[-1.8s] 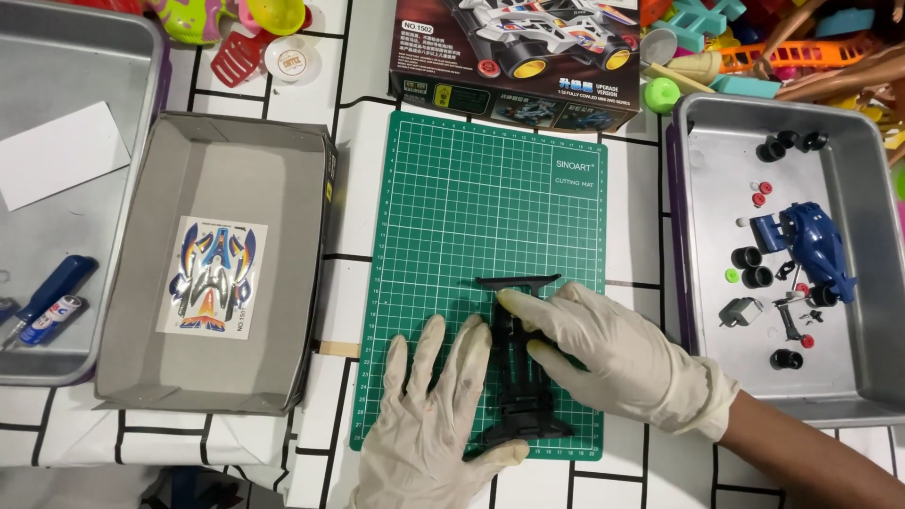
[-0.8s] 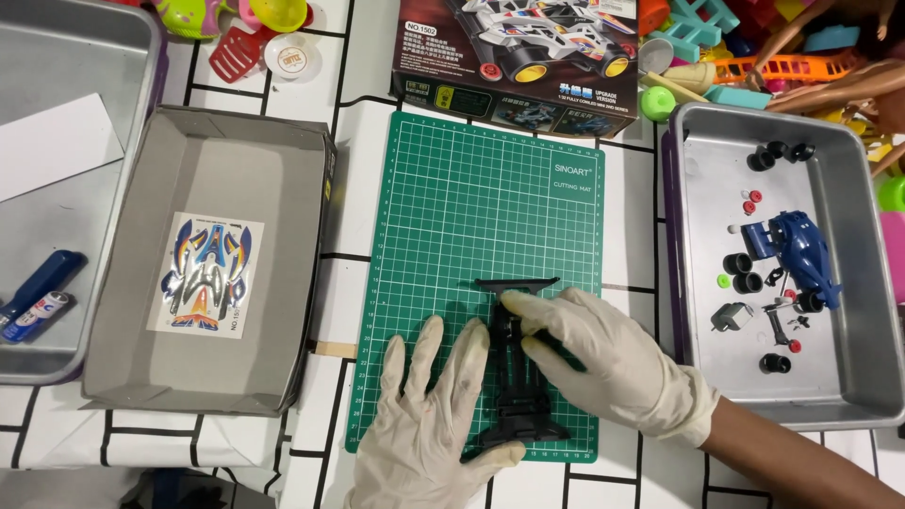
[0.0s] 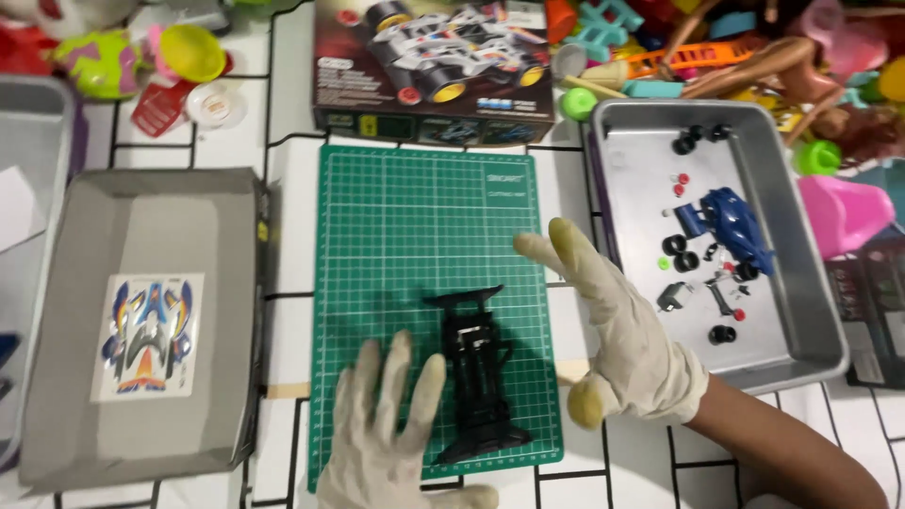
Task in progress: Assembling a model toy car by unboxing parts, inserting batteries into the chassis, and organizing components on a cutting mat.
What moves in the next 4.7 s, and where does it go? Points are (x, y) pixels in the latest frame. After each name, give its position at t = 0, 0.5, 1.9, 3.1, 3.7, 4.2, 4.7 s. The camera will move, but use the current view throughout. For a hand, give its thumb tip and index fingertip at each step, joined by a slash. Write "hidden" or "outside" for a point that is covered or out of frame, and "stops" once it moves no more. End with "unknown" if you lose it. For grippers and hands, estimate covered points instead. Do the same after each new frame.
small silver motor: (674, 296) (674, 296) (674, 296) (674, 296) (680, 301) (630, 336) (524, 437)
left hand: (451, 465)/(432, 355) (401, 411)/(388, 347) (516, 482)/(439, 339) (516, 481)/(455, 352) (513, 480)/(458, 354) (502, 482)/(436, 370) (526, 474)/(512, 440)
right hand: (585, 410)/(562, 244) (766, 238)/(802, 209) (763, 286)/(752, 285) (722, 263)/(713, 261) (678, 309)/(670, 296) (633, 340)/(637, 320) (521, 441)/(529, 429)

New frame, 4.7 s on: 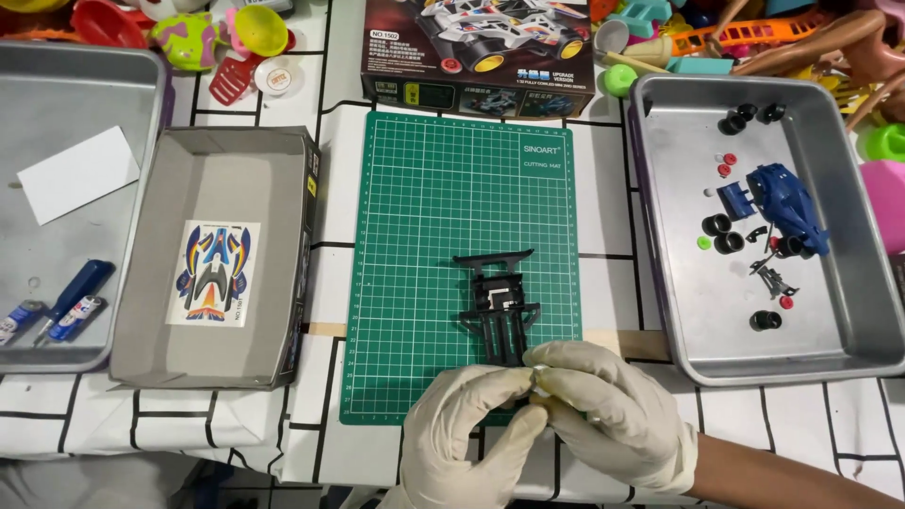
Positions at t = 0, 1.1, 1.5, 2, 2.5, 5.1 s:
small silver motor: (542, 378) (559, 375) (551, 366) (530, 359) (534, 364) (536, 423)
tiny white pinion gear: (537, 370) (520, 385) (506, 385) (508, 381) (518, 387) hidden
left hand: (540, 408)/(529, 376) (513, 383)/(511, 391) (497, 398)/(497, 388) (497, 386)/(501, 380) (521, 398)/(518, 375) (527, 436)/(528, 419)
right hand: (540, 390)/(547, 373) (541, 384)/(558, 357) (539, 386)/(570, 334) (522, 384)/(543, 334) (533, 385)/(542, 341) (525, 429)/(531, 404)

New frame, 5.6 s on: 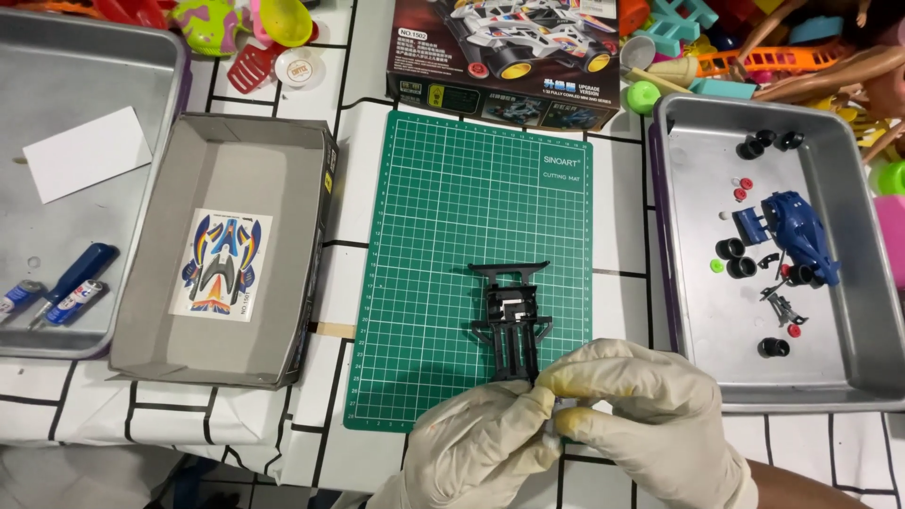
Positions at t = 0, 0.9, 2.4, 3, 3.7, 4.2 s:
small silver motor: (553, 420) (553, 412) (512, 307) (503, 300) (512, 302) (512, 302)
left hand: (556, 438)/(543, 395) (552, 437)/(548, 378) (548, 431)/(468, 303) (538, 423)/(468, 306) (531, 423)/(461, 300) (464, 354)/(480, 307)
right hand: (564, 419)/(563, 383) (567, 414)/(568, 385) (522, 322)/(515, 309) (553, 328)/(511, 305) (625, 300)/(602, 267) (791, 243)/(781, 217)

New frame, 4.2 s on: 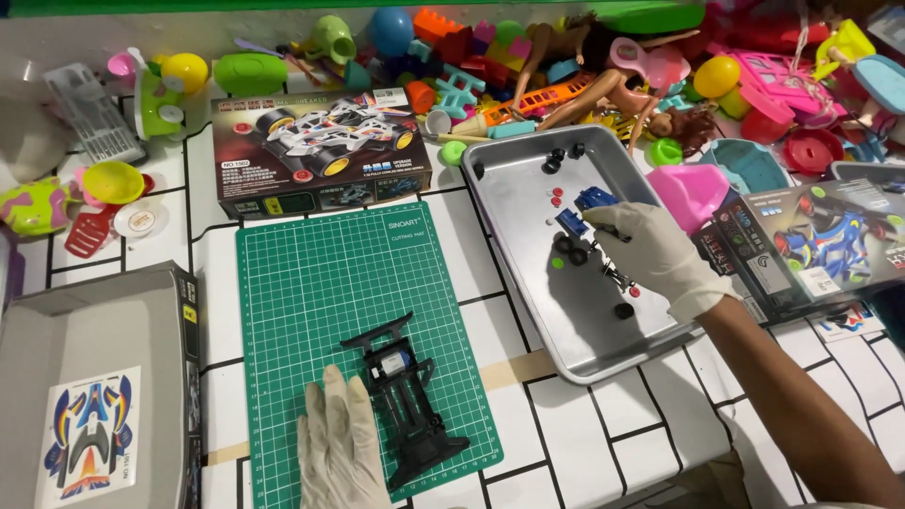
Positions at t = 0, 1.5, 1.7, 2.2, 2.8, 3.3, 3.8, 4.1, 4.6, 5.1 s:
blue car body shell: (600, 202) (606, 197) (596, 192) (553, 232) stops
blue plastic spoiler: (571, 223) (565, 230) (557, 235) stops
small metal contact clip: hidden hidden hidden (576, 214) (422, 433) (429, 432) (435, 420) (434, 421) (429, 430) (420, 425)
left hand: (371, 428)/(352, 381) (377, 426)/(358, 371) (452, 470)/(352, 369) (432, 460)/(327, 386) (417, 441)/(400, 430) (420, 446)/(413, 435) (427, 433)/(413, 420) (431, 423)/(421, 423) (419, 437)/(421, 441) (397, 422)/(404, 440)
right hand: (598, 233)/(584, 216) (597, 233)/(587, 223) (581, 225)/(570, 219) (585, 225)/(574, 213) (442, 431)/(431, 411) (447, 442)/(438, 417) (449, 425)/(448, 411) (441, 434)/(438, 416) (440, 434)/(442, 425) (442, 431)/(437, 406)

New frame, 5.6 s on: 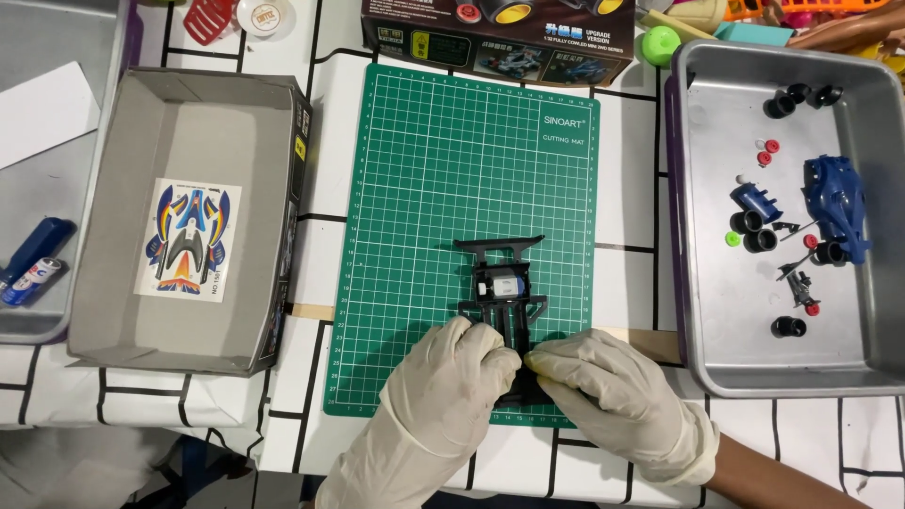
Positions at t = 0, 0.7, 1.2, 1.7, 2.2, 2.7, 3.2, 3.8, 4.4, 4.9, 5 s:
blue and white AA battery: (31, 281) (31, 281) (31, 281) (31, 281) (31, 281) (31, 281) (31, 281) (20, 265) (490, 369) (553, 356) (552, 331)
blue and white AA battery: outside outside outside outside outside outside outside (194, 319) (478, 388) (506, 379) (478, 373)
left hand: (489, 351)/(493, 373) (506, 395)/(500, 372) (507, 396)/(503, 360) (497, 388)/(497, 367) (506, 395)/(508, 349) (382, 351)/(354, 302) outside (38, 281)/(14, 273) (470, 399)/(460, 360) (515, 389)/(501, 364) (486, 382)/(471, 339)
right hand: (539, 372)/(535, 362) (522, 407)/(526, 367) (521, 411)/(527, 363) (533, 406)/(534, 353) (544, 377)/(544, 347) (551, 370)/(544, 347) (552, 373)/(542, 348) (553, 373)/(542, 345) (569, 396)/(563, 351) (569, 357)/(575, 319) (564, 337)/(576, 303)

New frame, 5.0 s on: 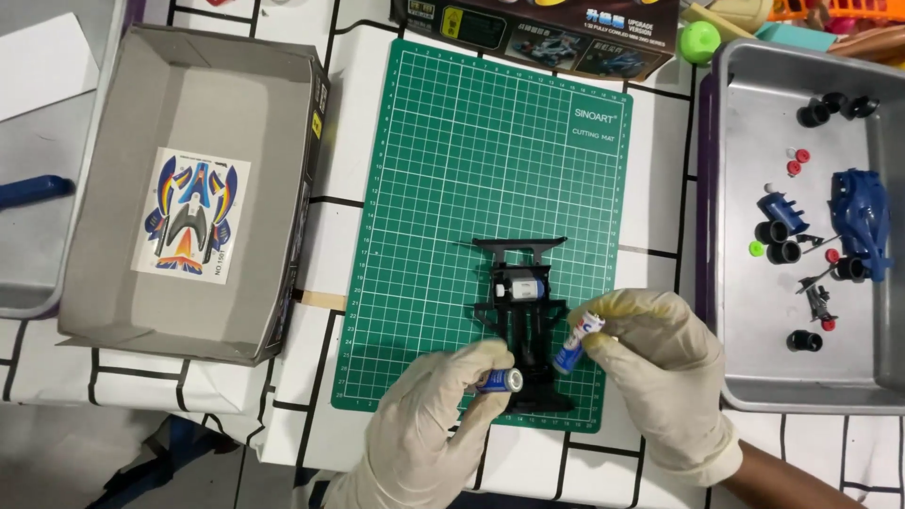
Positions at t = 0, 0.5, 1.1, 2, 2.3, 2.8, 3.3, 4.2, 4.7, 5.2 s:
black toy car chassis: (519, 324) (520, 328) (519, 330) (514, 334) (517, 330) (519, 333) (519, 342) (523, 328) (519, 364) (516, 367)
small silver motor: (525, 288) (525, 288) (525, 288) (525, 288) (525, 288) (519, 291) (491, 330) (508, 376) (520, 407) (517, 410)
tiny white pinion gear: (501, 290) (501, 290) (501, 290) (501, 290) (501, 290) (494, 294) (484, 353) hidden hidden hidden
blue and white AA battery: (577, 342) (533, 342) (522, 334) (525, 330) (525, 330) (525, 324) (524, 338) (533, 320) (528, 367) (524, 371)
blue and white AA battery: (498, 380) (495, 384) (495, 378) (541, 365) (520, 342) (516, 338) (530, 355) (516, 324) (509, 369) (506, 372)
left hand: (507, 391)/(495, 346) (534, 423)/(485, 380) (534, 416)/(481, 376) (539, 440)/(463, 310) (521, 423)/(490, 306) (532, 442)/(490, 308) (475, 462)/(442, 325) (520, 363)/(485, 297) (497, 346)/(471, 375) (493, 344)/(480, 372)
right hand: (589, 348)/(605, 314) (538, 344)/(559, 328) (519, 331)/(531, 309) (546, 382)/(554, 372) (527, 369)/(527, 354) (517, 365)/(523, 332) (516, 374)/(523, 295) (538, 348)/(563, 299) (527, 366)/(563, 340) (523, 365)/(532, 336)

